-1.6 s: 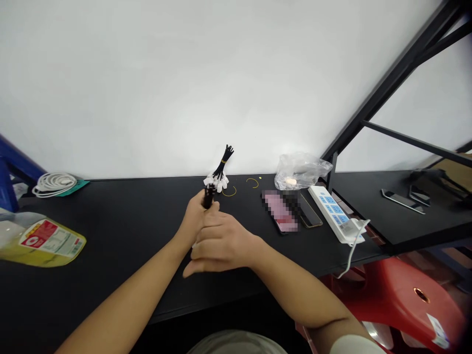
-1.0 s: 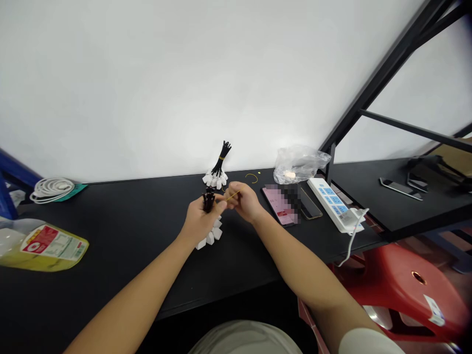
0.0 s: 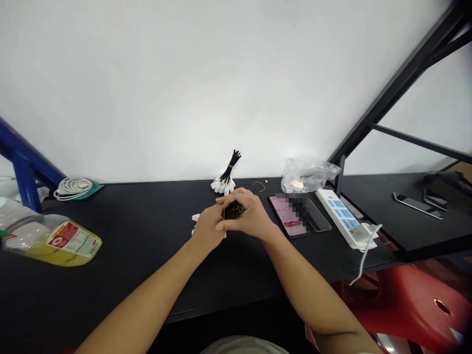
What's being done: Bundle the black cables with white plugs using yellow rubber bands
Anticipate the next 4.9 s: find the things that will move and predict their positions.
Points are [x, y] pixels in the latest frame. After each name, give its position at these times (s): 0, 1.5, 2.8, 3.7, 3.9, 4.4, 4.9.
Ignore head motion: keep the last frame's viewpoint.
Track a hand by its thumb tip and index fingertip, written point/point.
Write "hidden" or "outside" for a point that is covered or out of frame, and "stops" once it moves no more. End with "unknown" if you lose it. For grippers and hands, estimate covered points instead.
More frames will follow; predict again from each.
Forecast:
bundle of black cables with white plugs: hidden [223, 216] [213, 217] [223, 218] [224, 218] [227, 220] [223, 223]
yellow rubber band: [223, 210] [229, 199] [224, 203] [231, 199] [231, 201] [228, 207] [226, 213]
right hand: [214, 228]/[224, 212] [233, 198]/[236, 194] [230, 207]/[230, 189] [239, 189]/[239, 181] [237, 196]/[237, 179] [231, 210]/[225, 195] [226, 206]/[229, 196]

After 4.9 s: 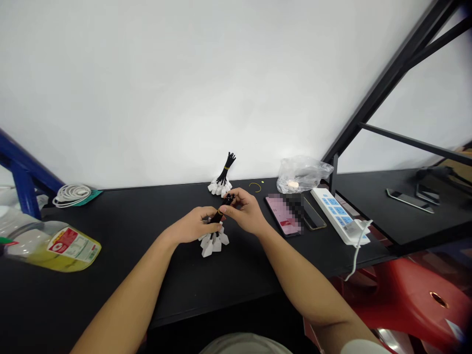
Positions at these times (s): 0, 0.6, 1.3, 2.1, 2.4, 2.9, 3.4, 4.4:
bundle of black cables with white plugs: [218, 223] [189, 181] [182, 176] stops
bundle of black cables with white plugs: [223, 176] [223, 176] [223, 176] [224, 174] [223, 180] [217, 216] [218, 223] [218, 230]
yellow rubber band: [220, 213] [186, 173] [182, 168] stops
yellow rubber band: [226, 168] [226, 168] [226, 168] [226, 168] [225, 173] [217, 197] [221, 203] [224, 206]
left hand: [221, 223]/[223, 222] [193, 180]/[191, 176] [202, 199]/[187, 183] [213, 200]/[209, 192] [209, 193]/[200, 181] [224, 212]/[226, 195] [227, 214]/[226, 207] [226, 224]/[234, 208]
right hand: [221, 207]/[224, 197] [214, 218]/[213, 212] [210, 237]/[208, 227] [223, 179]/[226, 175] [218, 178]/[220, 181] [225, 198]/[224, 196] [226, 206]/[220, 205] [229, 208]/[229, 208]

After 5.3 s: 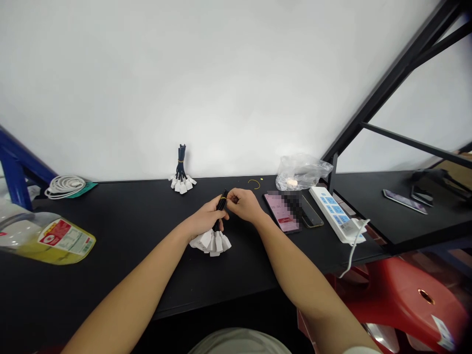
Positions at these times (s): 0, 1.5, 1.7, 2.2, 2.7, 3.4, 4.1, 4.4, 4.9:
bundle of black cables with white plugs: [217, 224] [211, 200] [208, 206] [207, 210] [215, 206] [212, 208] [204, 207] [209, 207] [204, 203]
yellow rubber band: [223, 198] hidden [235, 196] stops
left hand: [226, 214]/[232, 203] [214, 191]/[213, 193] [213, 193]/[214, 195] [209, 194]/[202, 199] [224, 208]/[219, 195] [215, 187]/[218, 189] [230, 219]/[224, 235] [218, 191]/[223, 197] [210, 186]/[215, 203]
right hand: [229, 201]/[229, 202] [242, 202]/[243, 204] [246, 202]/[246, 203] [216, 209]/[216, 204] [227, 195]/[222, 188] [223, 196]/[225, 195] [233, 197]/[233, 196] [225, 197]/[233, 191] [227, 197]/[229, 200]

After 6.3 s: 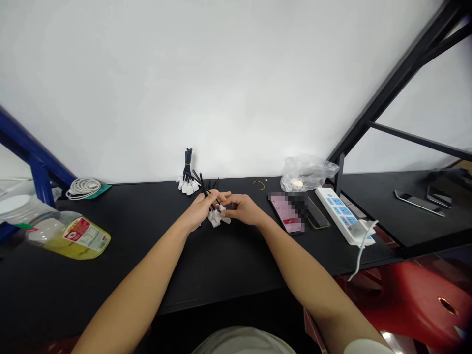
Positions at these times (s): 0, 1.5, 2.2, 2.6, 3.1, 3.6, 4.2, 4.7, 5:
bundle of black cables with white plugs: [212, 205] [217, 209] [229, 217] [227, 216] [223, 215] [222, 212] [224, 213] [222, 213] [224, 216]
left hand: [219, 189]/[225, 202] [230, 197]/[235, 205] [247, 224]/[236, 230] [241, 213]/[236, 228] [232, 201]/[237, 196] [232, 202]/[237, 205] [236, 207]/[240, 211] [230, 202]/[234, 200] [236, 207]/[238, 211]
right hand: [220, 216]/[222, 210] [232, 224]/[231, 222] unknown

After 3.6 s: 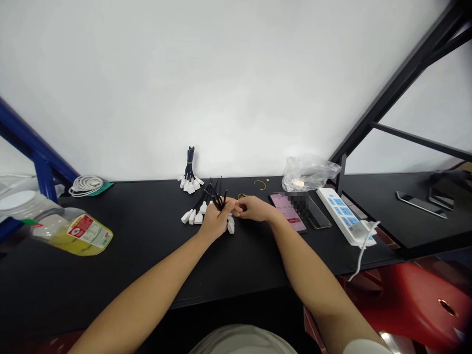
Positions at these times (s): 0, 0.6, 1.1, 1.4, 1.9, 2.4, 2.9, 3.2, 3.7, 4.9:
bundle of black cables with white plugs: [223, 210] [226, 212] [224, 212] [226, 215] [231, 219] [231, 216] [230, 214] [229, 215] [225, 212] [234, 208]
left hand: [234, 201]/[239, 204] [238, 206]/[241, 210] [232, 201]/[235, 200] [238, 206]/[240, 210] [248, 218]/[242, 229] [246, 214]/[242, 223] [239, 208]/[237, 202] [240, 212]/[236, 203] [234, 201]/[233, 204] [242, 219]/[239, 196]
right hand: [240, 214]/[238, 214] [232, 206]/[230, 199] [233, 219]/[232, 215] [238, 206]/[232, 206] [218, 209]/[219, 207] [226, 203]/[227, 201] [240, 196]/[243, 188] [243, 205]/[239, 201] [235, 200]/[238, 198] [236, 194]/[227, 201]

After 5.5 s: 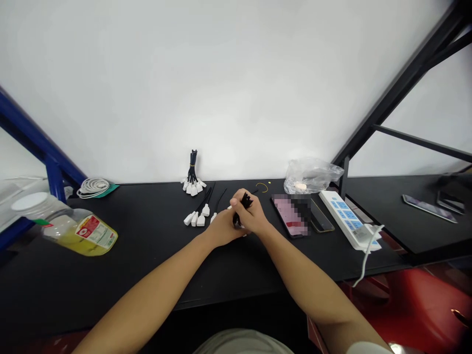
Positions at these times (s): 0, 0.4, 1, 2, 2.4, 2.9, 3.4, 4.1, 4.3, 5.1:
left hand: [248, 230]/[248, 214] [246, 224]/[250, 216] [222, 210]/[219, 205] [234, 211]/[233, 212] [228, 207]/[232, 200] [233, 212]/[238, 218] [211, 204]/[211, 201] [226, 203]/[232, 201] [235, 211]/[240, 207] [207, 193]/[206, 193]
right hand: [231, 201]/[236, 210] [235, 196]/[241, 208] [239, 187]/[246, 201] [244, 185]/[245, 190] [245, 185]/[247, 186] [244, 202]/[237, 191] [237, 193]/[240, 192] [234, 194]/[240, 190] [239, 192]/[240, 195] [238, 192]/[239, 192]

